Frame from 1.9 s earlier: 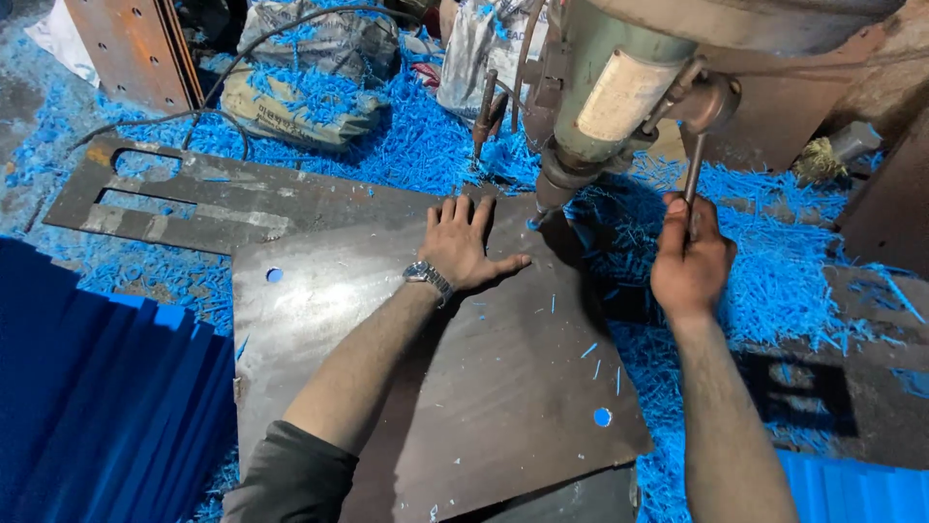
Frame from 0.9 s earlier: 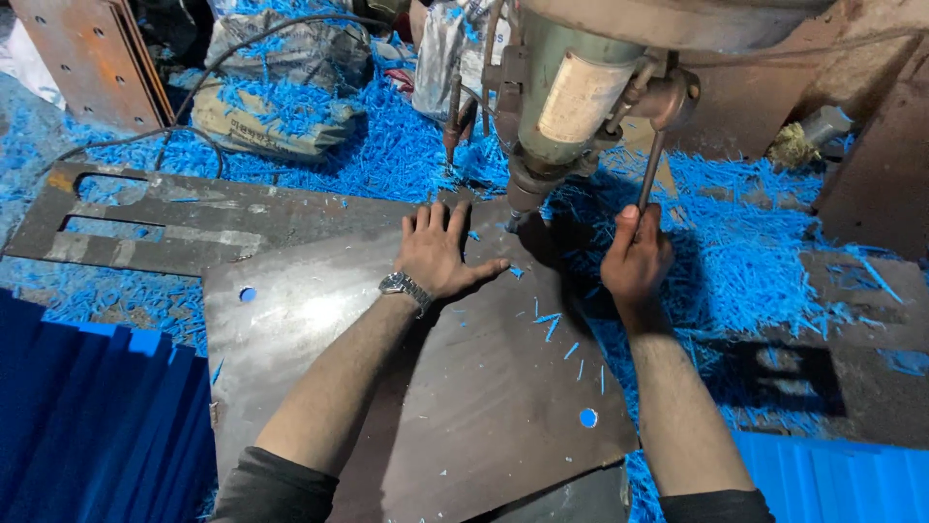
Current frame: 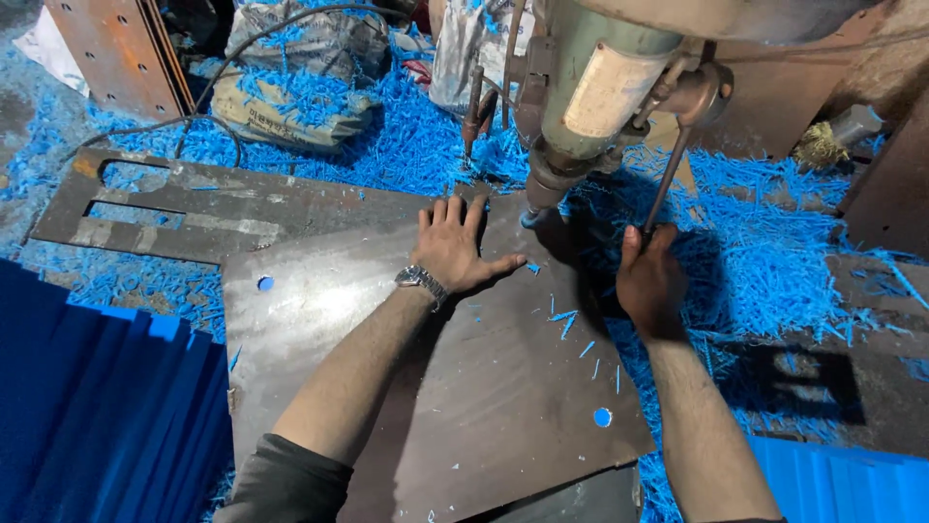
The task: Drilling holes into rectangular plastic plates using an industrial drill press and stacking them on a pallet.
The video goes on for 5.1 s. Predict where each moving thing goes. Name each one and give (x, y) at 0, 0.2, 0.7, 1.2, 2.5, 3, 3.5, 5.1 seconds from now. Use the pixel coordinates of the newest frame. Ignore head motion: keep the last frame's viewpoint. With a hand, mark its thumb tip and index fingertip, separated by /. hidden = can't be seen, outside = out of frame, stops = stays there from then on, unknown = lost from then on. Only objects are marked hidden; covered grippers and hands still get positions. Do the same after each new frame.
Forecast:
spoked metal drill press feed handle: (703, 93) (700, 91) (701, 96) (705, 102) (701, 122) (699, 141) (700, 143) (692, 122)
right hand: (632, 234)/(655, 234) (627, 227)/(653, 230) (622, 210)/(648, 218) (620, 198)/(643, 207) (618, 176)/(649, 175) (626, 155)/(644, 152) (661, 155)/(653, 159) (912, 97)/(854, 90)

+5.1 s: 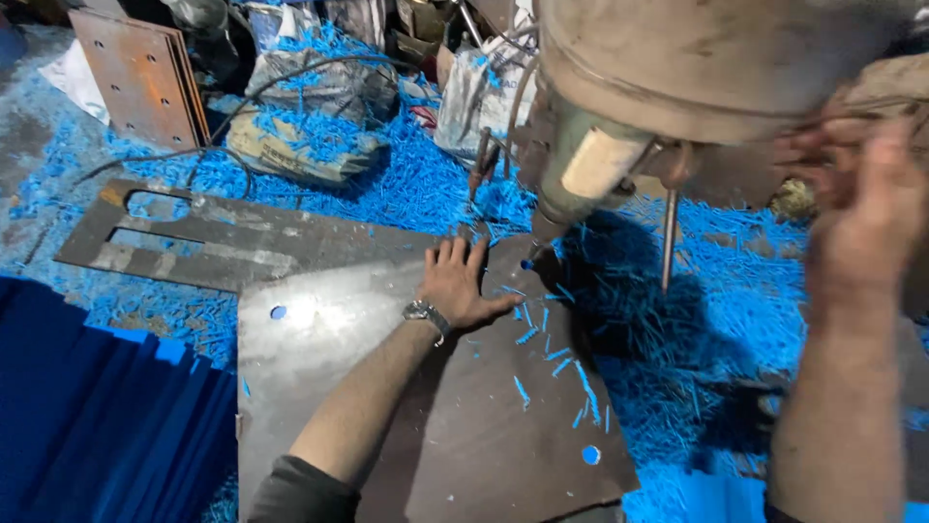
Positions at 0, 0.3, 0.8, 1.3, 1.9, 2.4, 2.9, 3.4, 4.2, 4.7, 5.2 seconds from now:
dark rectangular plate with four corner holes: (424, 389) (415, 397) (417, 387) (409, 392) (384, 399) (378, 400) (373, 392) (429, 402) (440, 365) (443, 388) (451, 392)
spoked metal drill press feed handle: (679, 163) (671, 141) (671, 141) (671, 141) (671, 141) (671, 141) (671, 141) (671, 141) (671, 141) (671, 141) (661, 162)
left hand: (518, 300)/(481, 237) (524, 314)/(494, 246) outside outside outside outside (229, 427)/(236, 427) (301, 388)/(302, 384) (399, 288)/(371, 250) (495, 271)/(452, 227) (500, 273)/(457, 222)
right hand: (871, 148)/(822, 138) (714, 318)/(674, 339) (648, 381)/(642, 375) (556, 358)/(590, 297) (554, 425)/(594, 357) (542, 464)/(584, 382) outside/(575, 442) unknown

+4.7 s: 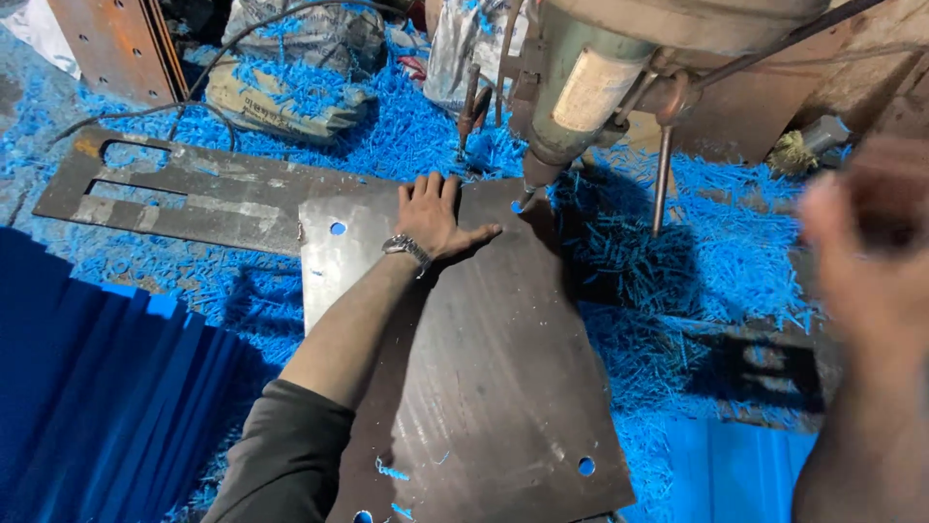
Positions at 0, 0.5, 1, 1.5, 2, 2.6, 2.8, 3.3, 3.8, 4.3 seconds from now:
spoked metal drill press feed handle: (674, 97) (684, 96) (684, 94) (688, 93) stops
right hand: (817, 190)/(841, 180) (913, 41)/(868, 15) (737, 243)/(746, 228) (706, 259)/(704, 250) (740, 236)/(737, 236) (704, 259)/(709, 247) (675, 256)/(678, 249) (667, 251)/(671, 248) (665, 252)/(673, 255) (654, 255)/(669, 255)

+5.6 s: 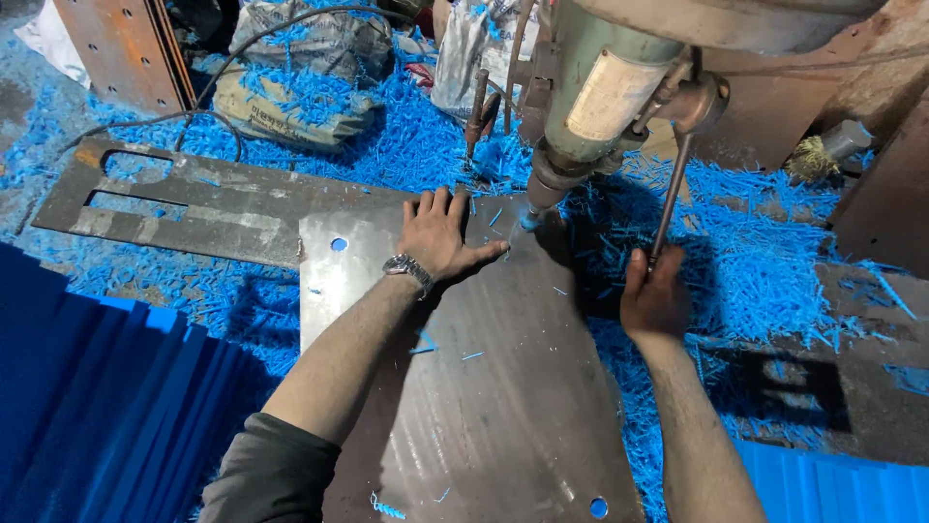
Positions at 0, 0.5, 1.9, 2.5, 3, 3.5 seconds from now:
right hand: (636, 257)/(653, 256) (629, 247)/(647, 244) (617, 191)/(642, 192) (623, 173)/(651, 171) (617, 166)/(665, 147) (651, 156)/(642, 143)

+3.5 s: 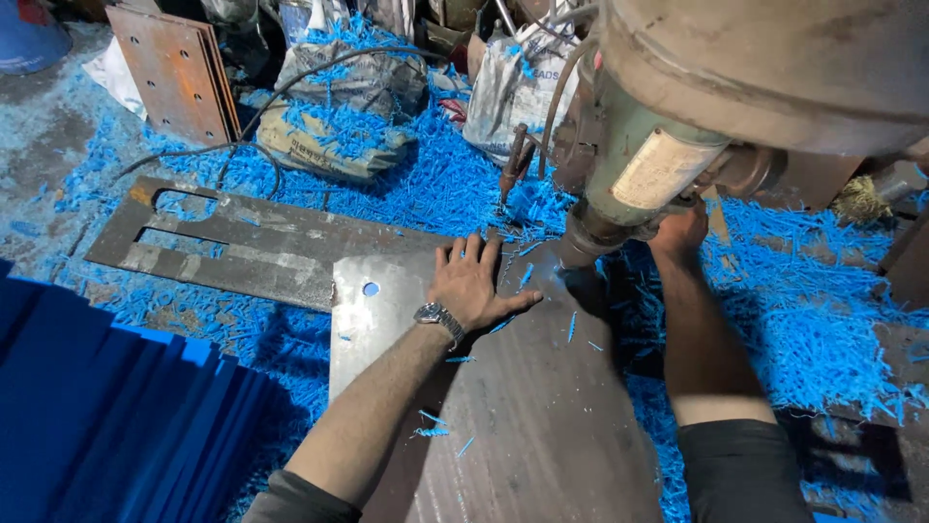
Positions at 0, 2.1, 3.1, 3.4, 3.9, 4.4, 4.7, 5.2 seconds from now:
dark rectangular plate with four corner holes: (483, 407) (476, 418) (466, 407) (402, 397) (396, 392) (426, 419) (450, 435) (484, 395)
spoked metal drill press feed handle: (750, 169) (801, 179) stops
left hand: (539, 298)/(496, 244) (539, 304)/(497, 246) outside outside/(334, 506) outside/(225, 490) (250, 482)/(246, 474) (277, 473)/(277, 461) (324, 398)/(325, 391)
right hand: (689, 199)/(679, 185) outside (591, 472)/(616, 444) outside/(523, 498) (584, 369)/(620, 335) (625, 478)/(660, 450) outside/(693, 498) (659, 498)/(706, 458)

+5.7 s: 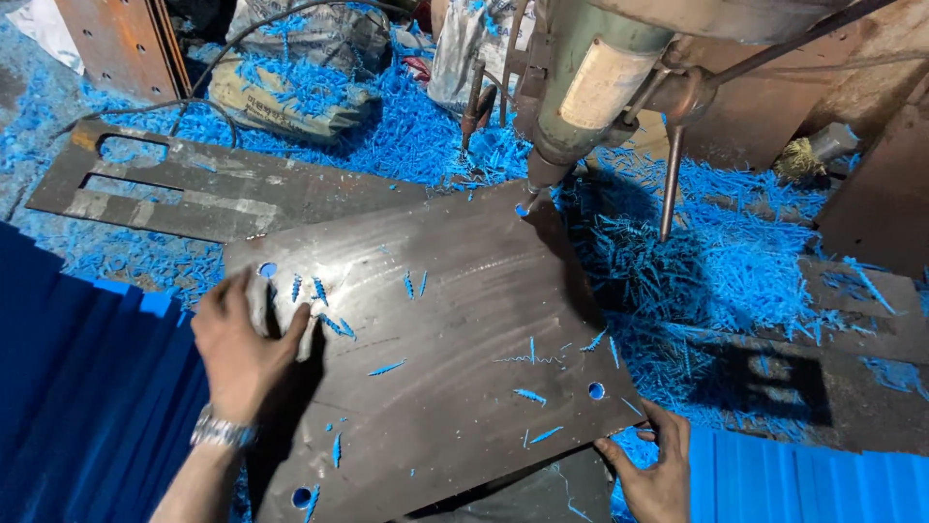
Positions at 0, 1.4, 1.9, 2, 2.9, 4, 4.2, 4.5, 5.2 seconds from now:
dark rectangular plate with four corner holes: (424, 349) (416, 365) stops
left hand: (306, 311)/(246, 271) (521, 259)/(471, 194) (519, 258)/(470, 193) (520, 255)/(470, 192) (517, 254)/(466, 192) (513, 256)/(469, 194) stops
right hand: (598, 446)/(643, 404) (881, 125)/(885, 91) (701, 272)/(740, 251) (696, 220)/(721, 219) (678, 214)/(675, 196) (660, 205)/(652, 192) (651, 204)/(646, 189) (648, 206)/(642, 192) (645, 194)/(636, 182)

